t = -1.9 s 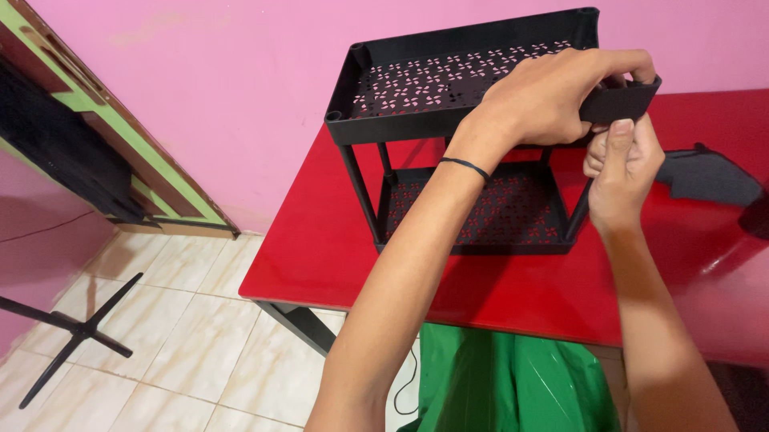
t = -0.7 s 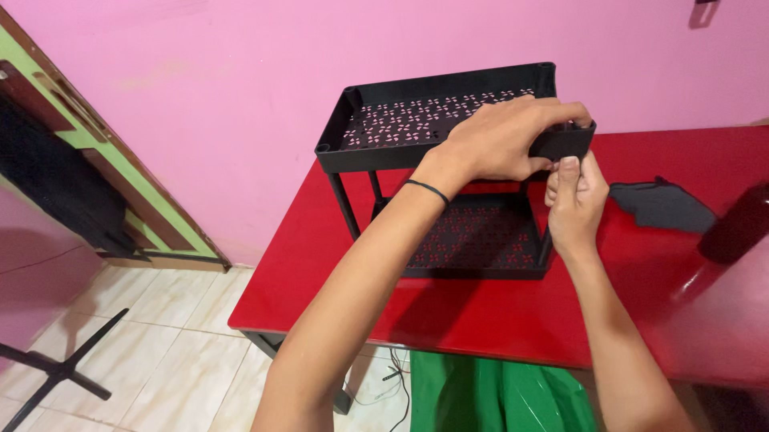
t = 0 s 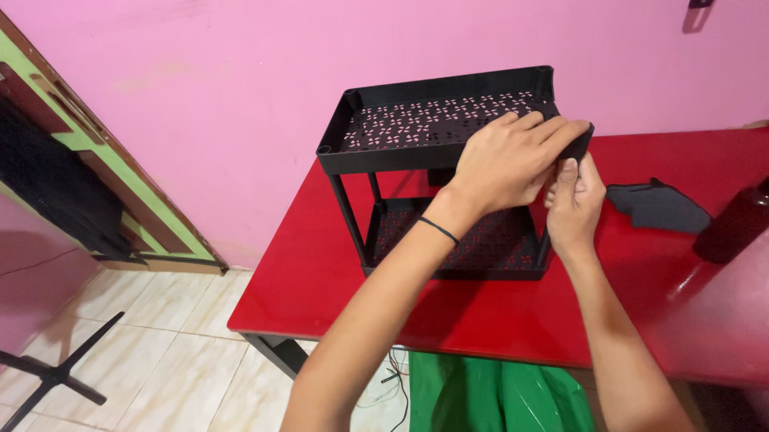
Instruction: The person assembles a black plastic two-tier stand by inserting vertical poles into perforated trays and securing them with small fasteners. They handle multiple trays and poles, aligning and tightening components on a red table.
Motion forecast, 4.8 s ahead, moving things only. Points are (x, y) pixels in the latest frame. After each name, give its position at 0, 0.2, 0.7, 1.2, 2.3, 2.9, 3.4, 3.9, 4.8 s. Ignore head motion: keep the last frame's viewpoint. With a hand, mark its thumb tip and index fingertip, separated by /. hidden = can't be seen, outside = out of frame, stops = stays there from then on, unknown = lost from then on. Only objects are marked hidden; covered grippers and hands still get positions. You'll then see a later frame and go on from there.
left hand: (553, 162)/(584, 120) (556, 161)/(581, 124) (549, 169)/(581, 128) (550, 165)/(581, 127) (553, 155)/(586, 113) (556, 160)/(578, 122) (552, 159)/(576, 120) (554, 157)/(574, 121) (552, 166)/(572, 133)

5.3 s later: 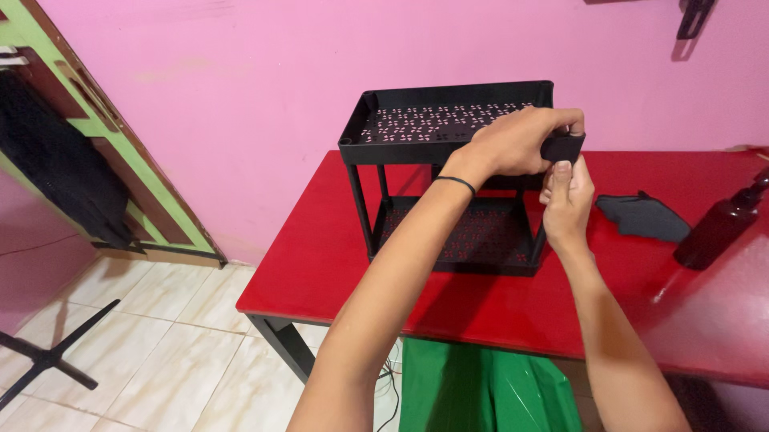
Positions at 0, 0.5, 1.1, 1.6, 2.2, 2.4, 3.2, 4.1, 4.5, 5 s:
left hand: (555, 169)/(571, 134) (546, 171)/(572, 140) (547, 166)/(574, 138) (548, 167)/(571, 138) (552, 160)/(564, 121) (550, 159)/(564, 116) (554, 163)/(567, 132) (544, 165)/(566, 139) (546, 163)/(569, 136) (551, 162)/(576, 127)

